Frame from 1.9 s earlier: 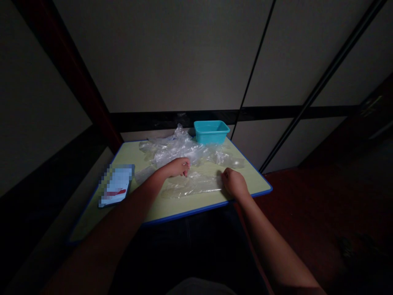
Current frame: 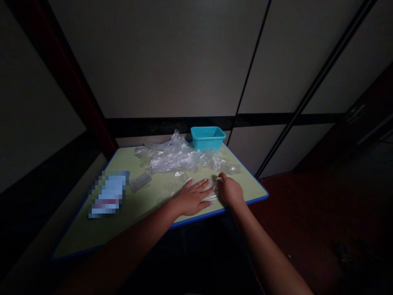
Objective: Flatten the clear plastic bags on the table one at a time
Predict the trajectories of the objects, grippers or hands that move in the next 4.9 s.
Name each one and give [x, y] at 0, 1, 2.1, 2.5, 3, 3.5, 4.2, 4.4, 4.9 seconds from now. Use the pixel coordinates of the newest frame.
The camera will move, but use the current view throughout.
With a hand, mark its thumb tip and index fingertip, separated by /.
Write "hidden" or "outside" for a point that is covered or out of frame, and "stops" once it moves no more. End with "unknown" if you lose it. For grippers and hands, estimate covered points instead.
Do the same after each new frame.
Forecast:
left hand: [211, 205]/[215, 189] [208, 235]/[206, 190] [205, 236]/[204, 191] [204, 235]/[203, 191] [209, 215]/[205, 188] [233, 200]/[221, 182] [215, 197]/[206, 182] [208, 195]/[200, 181] [189, 189]/[187, 178]
right hand: [220, 181]/[219, 178] [223, 210]/[219, 198] [211, 201]/[213, 185] [213, 190]/[216, 177] [216, 189]/[218, 176] [221, 194]/[218, 179] [216, 190]/[218, 177] [216, 190]/[218, 177] unknown

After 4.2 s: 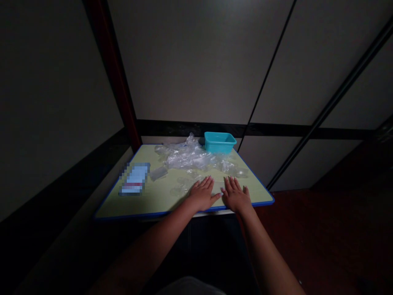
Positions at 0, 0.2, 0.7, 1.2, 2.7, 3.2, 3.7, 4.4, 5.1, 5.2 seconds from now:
left hand: [222, 194]/[214, 181] [215, 192]/[209, 179] [199, 185]/[198, 176] [209, 186]/[203, 173] [195, 190]/[189, 176] [235, 192]/[231, 180] [219, 192]/[217, 180] [189, 184]/[191, 175] [191, 188]/[192, 176] [188, 186]/[191, 175]

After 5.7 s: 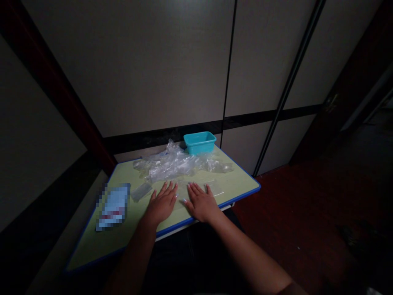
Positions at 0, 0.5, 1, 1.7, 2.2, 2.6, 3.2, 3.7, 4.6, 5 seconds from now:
left hand: [175, 196]/[177, 186] [175, 196]/[177, 185] [175, 196]/[177, 185] [211, 213]/[207, 193] [197, 220]/[189, 195] [191, 222]/[184, 195] [184, 222]/[180, 200] [182, 226]/[178, 199] [178, 207]/[178, 193] [179, 207]/[178, 193]
right hand: [184, 199]/[187, 186] [199, 193]/[201, 180] [213, 186]/[215, 176] [214, 187]/[214, 176] [212, 193]/[208, 183] [212, 193]/[210, 181] [211, 193]/[209, 181] [200, 208]/[198, 189] [197, 200]/[196, 185] [204, 197]/[206, 183]

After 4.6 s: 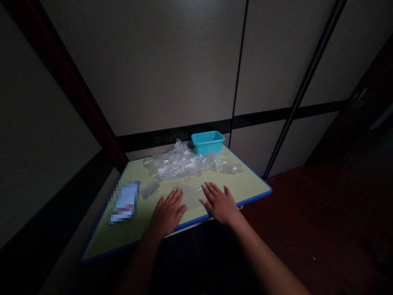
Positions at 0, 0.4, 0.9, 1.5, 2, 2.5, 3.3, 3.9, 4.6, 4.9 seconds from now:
left hand: [184, 206]/[184, 192] [186, 206]/[184, 192] [183, 206]/[181, 189] [187, 209]/[185, 194] [209, 211]/[208, 194] [209, 207]/[204, 191] [180, 219]/[177, 198] [185, 222]/[184, 202] [214, 214]/[209, 193] [225, 209]/[215, 189]
right hand: [203, 200]/[203, 185] [211, 198]/[213, 183] [213, 199]/[214, 182] [210, 202]/[208, 188] [212, 202]/[208, 188] [213, 202]/[208, 188] [213, 201]/[209, 187] [212, 206]/[206, 192] [212, 211]/[207, 192] [217, 214]/[208, 193]

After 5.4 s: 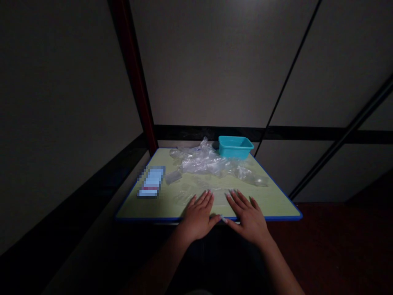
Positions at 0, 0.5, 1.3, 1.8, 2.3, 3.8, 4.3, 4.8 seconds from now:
left hand: [221, 216]/[215, 196] [198, 213]/[196, 195] [188, 209]/[183, 193] [214, 214]/[214, 195] [203, 200]/[200, 186] [212, 191]/[211, 182] stops

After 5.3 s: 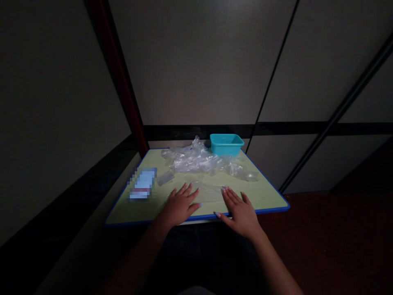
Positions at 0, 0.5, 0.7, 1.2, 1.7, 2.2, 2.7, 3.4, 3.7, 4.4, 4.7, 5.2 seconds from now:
left hand: [199, 205]/[199, 190] [183, 203]/[178, 189] [184, 209]/[183, 191] [188, 215]/[185, 198] [177, 217]/[174, 199] [195, 214]/[197, 194] [195, 213]/[197, 195] stops

